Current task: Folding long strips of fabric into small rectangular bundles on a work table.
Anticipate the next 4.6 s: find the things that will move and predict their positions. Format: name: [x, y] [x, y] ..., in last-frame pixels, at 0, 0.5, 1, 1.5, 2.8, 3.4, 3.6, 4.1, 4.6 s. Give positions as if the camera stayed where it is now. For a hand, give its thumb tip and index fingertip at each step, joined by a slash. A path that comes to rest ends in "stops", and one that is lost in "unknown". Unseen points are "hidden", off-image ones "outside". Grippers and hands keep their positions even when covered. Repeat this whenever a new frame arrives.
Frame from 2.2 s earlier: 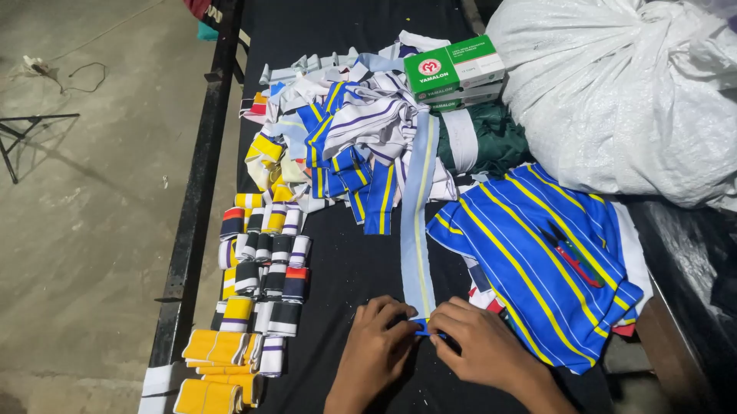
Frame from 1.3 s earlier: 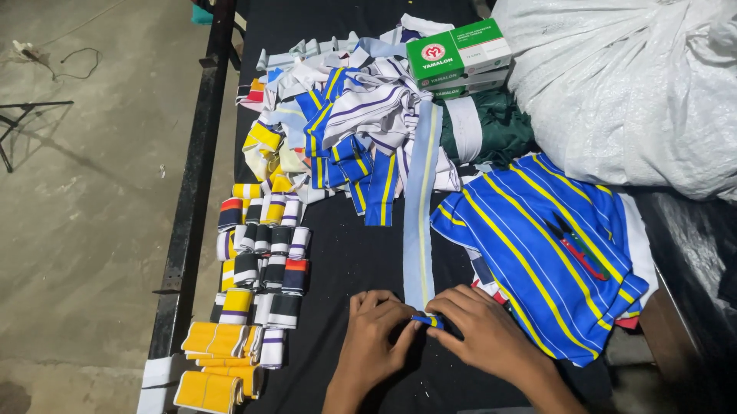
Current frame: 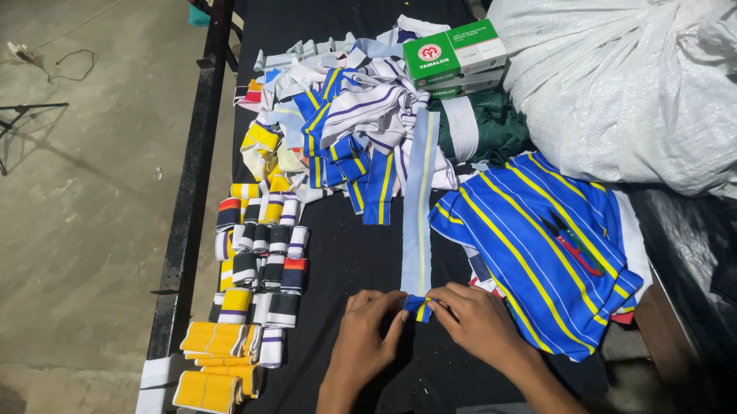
blue fabric strip with yellow stripe: [416, 219] [415, 218] [417, 220] [418, 223] [426, 232] [425, 231] [425, 231] [422, 236] [422, 262]
left hand: [405, 314]/[405, 294] [394, 309]/[399, 300] [412, 327]/[413, 306] [418, 322]/[421, 315] [421, 308]/[421, 303] [415, 305]/[411, 297] [414, 304]/[412, 293] [406, 312]/[417, 300] [410, 317]/[419, 316]
right hand: [430, 308]/[425, 299] [424, 320]/[421, 303] [425, 319]/[422, 314] [439, 309]/[431, 306] [439, 310]/[432, 306] [442, 306]/[438, 300] [433, 327]/[438, 321] [428, 336]/[428, 330] [425, 362]/[429, 363]

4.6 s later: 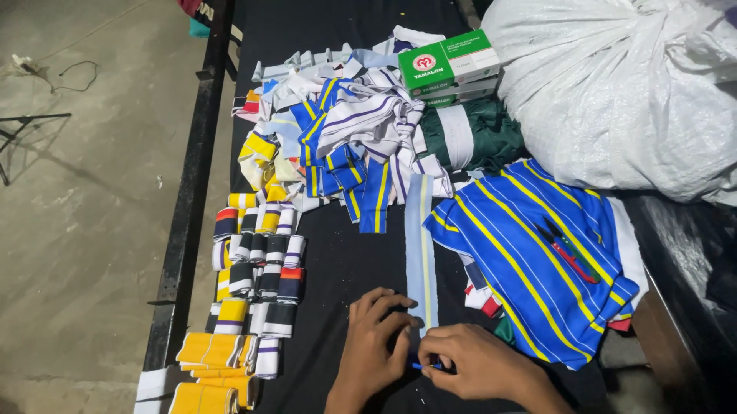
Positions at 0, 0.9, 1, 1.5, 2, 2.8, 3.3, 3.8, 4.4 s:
blue fabric strip with yellow stripe: [419, 271] [419, 263] [420, 263] [419, 262] [419, 262] [419, 262] [418, 257] [418, 256] [419, 286]
left hand: [407, 327]/[416, 326] [415, 325]/[410, 316] [414, 323]/[411, 316] [405, 322]/[412, 322] [398, 321]/[414, 317] [383, 327]/[404, 297] [388, 322]/[404, 295] [389, 323]/[406, 301] [388, 323]/[407, 302]
right hand: [423, 373]/[427, 374] [426, 329]/[424, 322] [425, 331]/[422, 315] [423, 355]/[425, 343] [419, 348]/[420, 342] [423, 337]/[419, 331] [423, 310]/[418, 283] [423, 327]/[421, 322] [425, 359]/[425, 355]

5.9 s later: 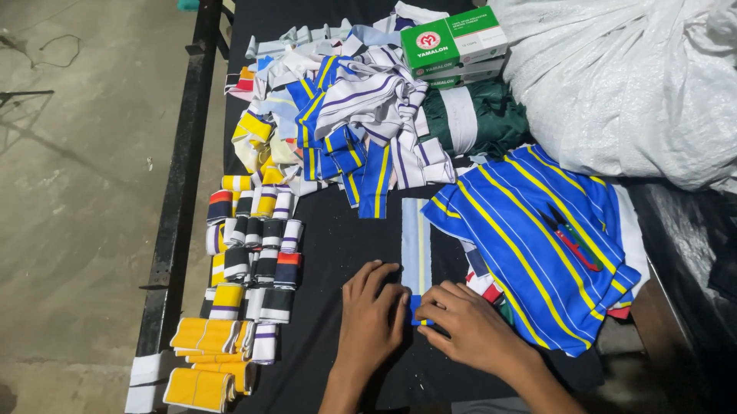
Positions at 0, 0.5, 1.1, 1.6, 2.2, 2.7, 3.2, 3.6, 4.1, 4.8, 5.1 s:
blue fabric strip with yellow stripe: [416, 265] [415, 268] [415, 260] [415, 260] [412, 264] [418, 272] [418, 270] [419, 268] [419, 266] [421, 276] [423, 279]
left hand: [404, 296]/[405, 294] [390, 312]/[406, 300] [408, 306]/[402, 291] [404, 305]/[408, 293] [408, 308]/[410, 294] [412, 309]/[410, 302] [406, 302]/[405, 287] [403, 297]/[401, 273] [389, 303]/[409, 287] [391, 309]/[409, 289] [409, 308]/[409, 297]
right hand: [420, 331]/[417, 320] [424, 330]/[421, 328] [423, 290]/[422, 285] [422, 315]/[419, 300] [423, 310]/[420, 305] [423, 311]/[423, 307] [427, 296]/[421, 283] [429, 296]/[422, 265] [421, 303]/[418, 294] stops

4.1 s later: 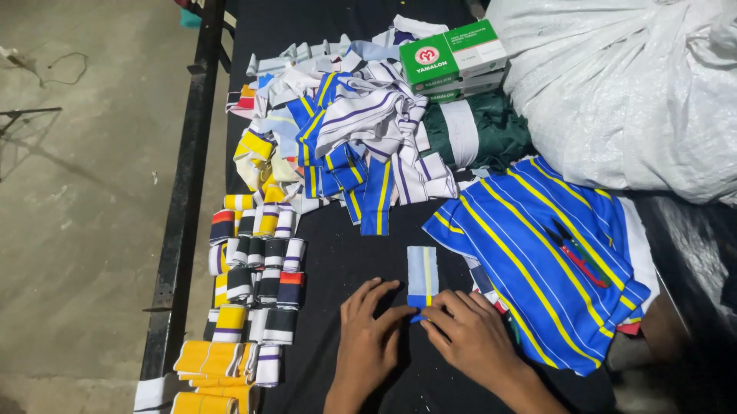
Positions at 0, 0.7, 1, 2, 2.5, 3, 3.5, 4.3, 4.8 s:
blue fabric strip with yellow stripe: [423, 284] [425, 296] [426, 300] [427, 300] [428, 297] [422, 305] [428, 291] [419, 340] [415, 329]
left hand: [393, 323]/[413, 307] [395, 329]/[413, 308] [412, 330]/[413, 317] [408, 315]/[406, 304] [394, 318]/[411, 297] [389, 319]/[407, 294] [392, 318]/[405, 291] [417, 336]/[420, 321] [409, 327]/[407, 322]
right hand: [425, 322]/[422, 313] [424, 322]/[419, 316] [424, 319]/[420, 315] [428, 304]/[426, 297] [420, 328]/[425, 319] [422, 327]/[426, 327] [436, 296]/[437, 269] [427, 334]/[424, 334] [425, 325]/[421, 319]

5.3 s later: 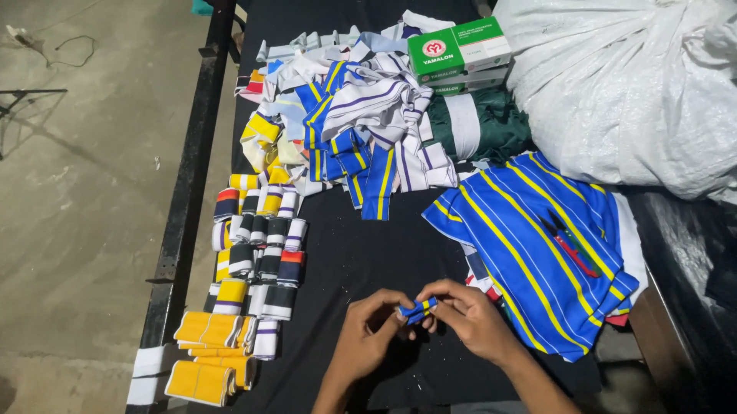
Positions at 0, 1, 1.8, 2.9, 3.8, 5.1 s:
blue fabric strip with yellow stripe: [418, 309] [374, 260] [302, 204] stops
white fabric strip with purple stripe: hidden hidden hidden hidden [421, 343] [417, 214]
left hand: [406, 310]/[413, 310] [380, 279]/[370, 260] [378, 280]/[382, 280] [380, 277]/[388, 278] [400, 299]/[409, 299] [361, 227]/[368, 216]
right hand: [429, 307]/[418, 302] [384, 262]/[379, 244] [305, 203]/[305, 192] [384, 154]/[381, 138] [466, 365]/[449, 363] [449, 286]/[435, 263]

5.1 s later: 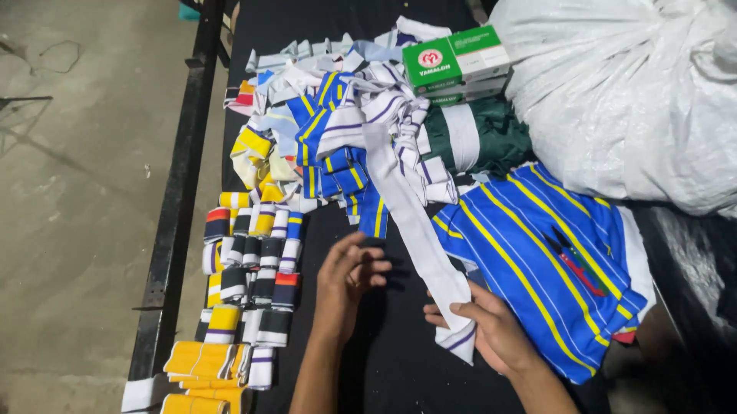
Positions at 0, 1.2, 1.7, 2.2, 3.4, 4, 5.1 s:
white fabric strip with purple stripe: [415, 230] [398, 241] [406, 257] [406, 253] [403, 248] [404, 249] [404, 254]
left hand: [357, 248]/[364, 235] [386, 263]/[386, 266] [403, 274]/[397, 278] [400, 267]/[395, 268] [398, 350]/[401, 328] [412, 369]/[408, 356] [418, 391]/[419, 387]
right hand: [449, 306]/[434, 280] [412, 360]/[401, 356] [439, 400]/[471, 413] [448, 401]/[436, 388] [424, 338]/[420, 333] [429, 341]/[421, 329] [434, 382]/[425, 375]

